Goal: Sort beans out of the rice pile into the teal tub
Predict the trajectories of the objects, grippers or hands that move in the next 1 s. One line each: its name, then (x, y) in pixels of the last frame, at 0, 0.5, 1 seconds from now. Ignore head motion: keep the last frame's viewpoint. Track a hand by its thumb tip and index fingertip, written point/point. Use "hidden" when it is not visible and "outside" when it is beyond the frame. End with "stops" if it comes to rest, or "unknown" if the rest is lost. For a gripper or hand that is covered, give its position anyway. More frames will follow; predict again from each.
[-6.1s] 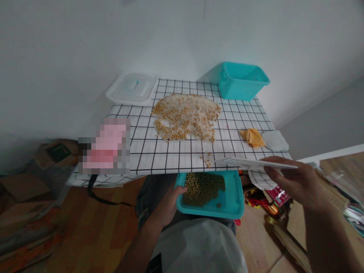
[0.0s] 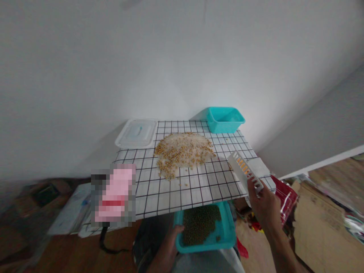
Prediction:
white slotted plastic scraper: (245, 172) (234, 178) (213, 199)
teal tub with beans: (205, 227) (201, 228) (197, 230)
right hand: (249, 182)/(250, 177) (237, 189)/(239, 180) (223, 212)/(215, 198)

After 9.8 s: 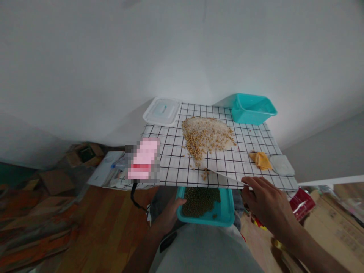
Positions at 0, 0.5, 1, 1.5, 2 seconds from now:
white slotted plastic scraper: (226, 177) (223, 185) (220, 179) (206, 181) (207, 181)
right hand: (247, 187)/(242, 182) (246, 197)/(240, 192) (240, 190)/(235, 186) (227, 193)/(221, 187) (227, 194)/(221, 186)

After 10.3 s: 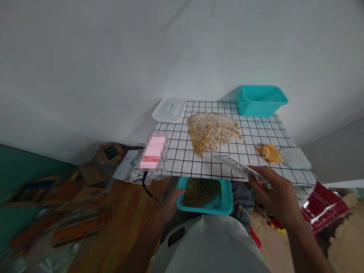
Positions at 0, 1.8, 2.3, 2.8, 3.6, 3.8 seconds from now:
white slotted plastic scraper: (239, 168) (198, 130) (188, 123) (199, 137) (246, 157) (246, 165)
right hand: (251, 177)/(246, 168) (208, 124)/(198, 130) (200, 116)/(189, 119) (212, 129)/(199, 135) (265, 168)/(257, 157) (258, 174)/(251, 165)

